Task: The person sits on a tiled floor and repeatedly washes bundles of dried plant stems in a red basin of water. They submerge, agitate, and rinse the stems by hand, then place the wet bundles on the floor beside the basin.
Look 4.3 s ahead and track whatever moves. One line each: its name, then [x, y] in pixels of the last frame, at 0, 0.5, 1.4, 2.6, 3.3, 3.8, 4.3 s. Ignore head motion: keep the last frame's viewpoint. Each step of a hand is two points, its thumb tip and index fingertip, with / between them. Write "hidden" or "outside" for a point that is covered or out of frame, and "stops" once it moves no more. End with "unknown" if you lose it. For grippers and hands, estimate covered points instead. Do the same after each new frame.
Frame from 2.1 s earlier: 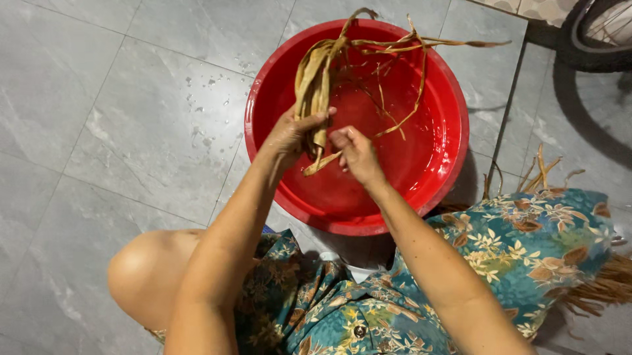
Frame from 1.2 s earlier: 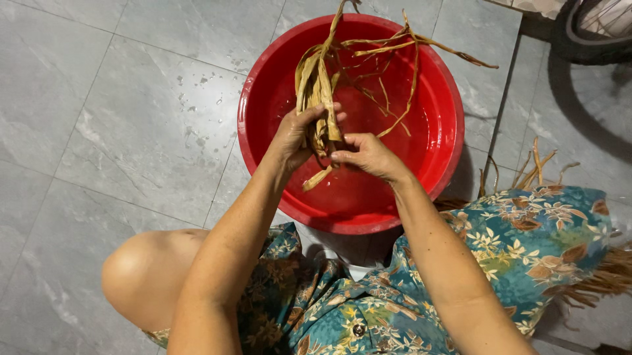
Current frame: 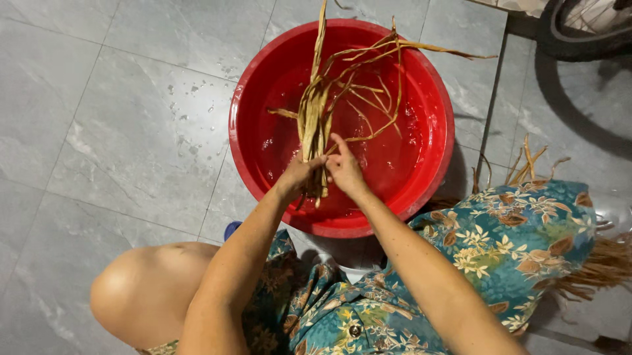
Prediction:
small bunch of dried stems: [315, 116] [337, 118] [342, 120] [347, 118] [332, 119] [324, 134] [345, 119]
left hand: [322, 158]/[320, 152] [339, 165]/[327, 141] [308, 103]/[305, 101] [204, 84]/[226, 86] [295, 144]/[289, 143] [338, 174]/[323, 187] [317, 90]/[322, 93]
right hand: [330, 160]/[336, 136] [331, 155]/[321, 160] [359, 152]/[341, 156] [367, 150]/[353, 153] [357, 167]/[358, 157] [342, 208]/[340, 202] [413, 152]/[403, 141]

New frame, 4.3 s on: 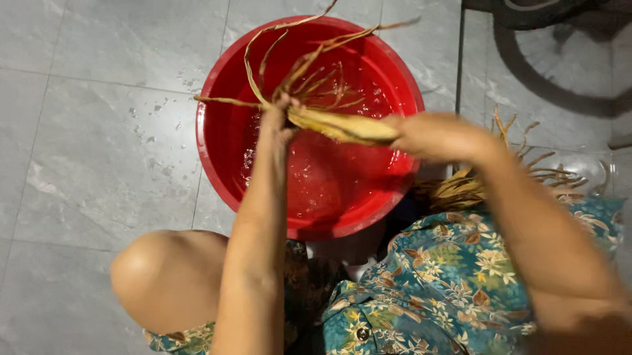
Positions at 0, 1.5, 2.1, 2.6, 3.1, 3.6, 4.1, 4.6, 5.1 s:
red plastic basin: [311, 130] [311, 130] [311, 137] [313, 130] [326, 65] [327, 19] [307, 22] [310, 36] [310, 36]
left hand: [287, 94]/[292, 96] [271, 86]/[267, 76] [226, 186]/[214, 181] [229, 185]/[220, 172] [249, 114]/[240, 101] [247, 40]/[240, 30] [239, 29]/[235, 18] [352, 93]/[339, 74] [464, 212]/[458, 181]
right hand: [398, 148]/[386, 137] [487, 253]/[495, 259] [407, 144]/[423, 119] [412, 131]/[430, 111] [425, 62]/[440, 38] outside [456, 35]/[461, 26] [560, 295]/[544, 318] [476, 279]/[469, 296]

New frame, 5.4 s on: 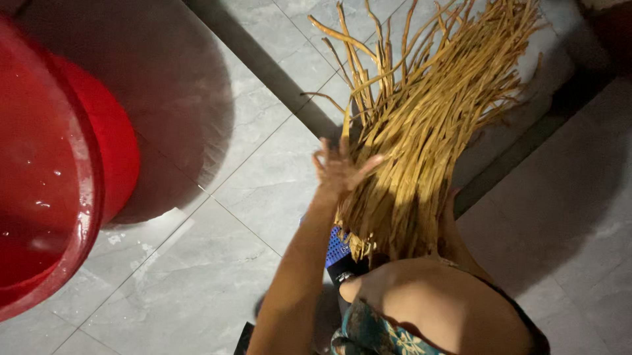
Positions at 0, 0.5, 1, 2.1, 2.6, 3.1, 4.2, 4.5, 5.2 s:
large bundle of dried stems: [427, 133] [419, 125] [309, 129] [179, 245] [179, 245] [179, 245] [215, 207] [225, 208] [249, 205]
single dried stem tie: hidden hidden hidden hidden hidden [249, 100] [325, 190] [315, 213] [313, 200]
left hand: [382, 161]/[346, 140] [405, 162]/[357, 136] [272, 183]/[259, 154] outside [198, 320]/[192, 316] outside [140, 239]/[135, 234] [157, 250]/[191, 253] [192, 246]/[216, 244]
right hand: [426, 187]/[432, 200] [397, 180]/[402, 183] [300, 199]/[301, 193] [251, 283]/[231, 244] [183, 316]/[164, 301] [279, 72]/[286, 72] [264, 235]/[266, 238] [241, 237]/[235, 236] [246, 230]/[241, 233]

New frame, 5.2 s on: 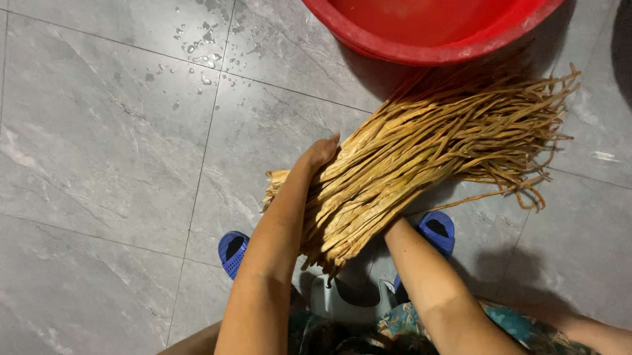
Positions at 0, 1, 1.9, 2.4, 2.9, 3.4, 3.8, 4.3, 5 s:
large bundle of dried stems: [405, 158] [399, 146] [408, 142] [412, 136] [408, 138] [404, 142] [411, 134] [405, 140] [407, 139]
single dried stem tie: [444, 205] [377, 215] [359, 156] [354, 157] [346, 158] [349, 139] [354, 149] [361, 163] [369, 167]
left hand: [348, 132]/[339, 148] [317, 99]/[320, 90] [363, 163]/[359, 139] [362, 174]/[351, 132] [354, 166]/[349, 152] [354, 159]/[355, 150] [351, 162]/[349, 151] [361, 168]/[360, 162] [360, 169]/[361, 160]
right hand: [372, 167]/[364, 163] [376, 207]/[374, 212] [369, 149]/[356, 142] [358, 154]/[350, 152] [351, 160]/[341, 156] [368, 131]/[369, 110] [349, 165]/[340, 145] [377, 164]/[386, 166] [383, 167]/[391, 168]

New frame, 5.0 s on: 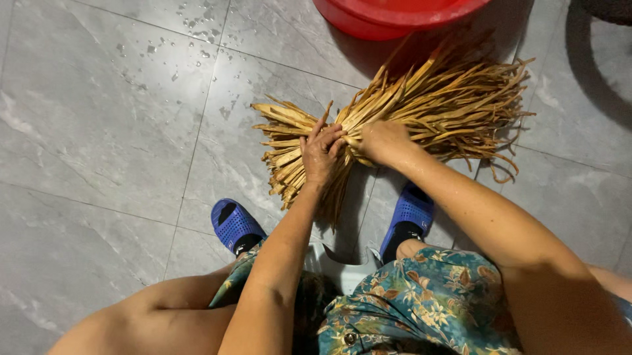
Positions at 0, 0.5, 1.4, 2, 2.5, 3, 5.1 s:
large bundle of dried stems: [385, 120] [393, 114] [388, 118] [384, 118] [381, 117] [383, 111] outside
single dried stem tie: [351, 141] [342, 124] [339, 132] [333, 136] [330, 132] [329, 134] hidden
left hand: [342, 142]/[344, 135] [338, 140]/[339, 133] [333, 135]/[329, 128] [331, 148]/[328, 141] [331, 147]/[329, 139] [332, 144]/[325, 141] [620, 200]/outside
right hand: [363, 141]/[370, 142] [353, 114]/[354, 108] [346, 126]/[351, 127] [340, 149]/[348, 139] [341, 136]/[344, 136] [357, 141]/[345, 116] outside

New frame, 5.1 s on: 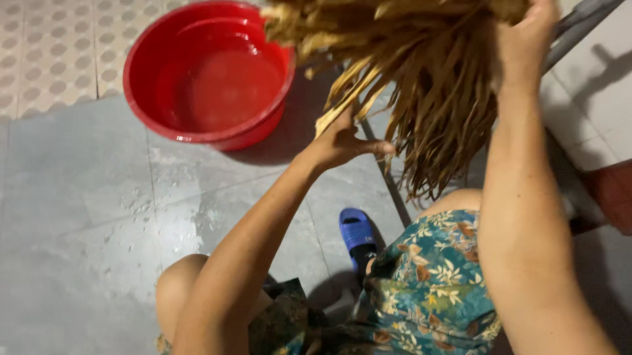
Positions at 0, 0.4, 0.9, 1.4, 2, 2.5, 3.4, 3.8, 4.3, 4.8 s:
large bundle of dried stems: [425, 54] [374, 63] [315, 122] [317, 125] [336, 128] [335, 124] [385, 88] [330, 127] [333, 130] [331, 123]
single dried stem tie: hidden [398, 47] [332, 114] [333, 120] hidden hidden hidden hidden hidden hidden
left hand: [388, 147]/[369, 85] [314, 88]/[325, 77] [283, 124]/[285, 118] [289, 125]/[282, 126] [314, 132]/[311, 136] [327, 127]/[330, 125] [383, 128]/[383, 116] [321, 131]/[324, 123] [318, 136]/[320, 133] [307, 139]/[317, 141]
right hand: [493, 2]/outside [405, 65]/[416, 34] [355, 117]/[341, 108] [351, 125]/[341, 106] [361, 125]/[356, 108] [345, 111]/[342, 104] [414, 76]/[410, 61] [339, 116]/[335, 106] [346, 120]/[346, 105] [337, 121]/[339, 119]

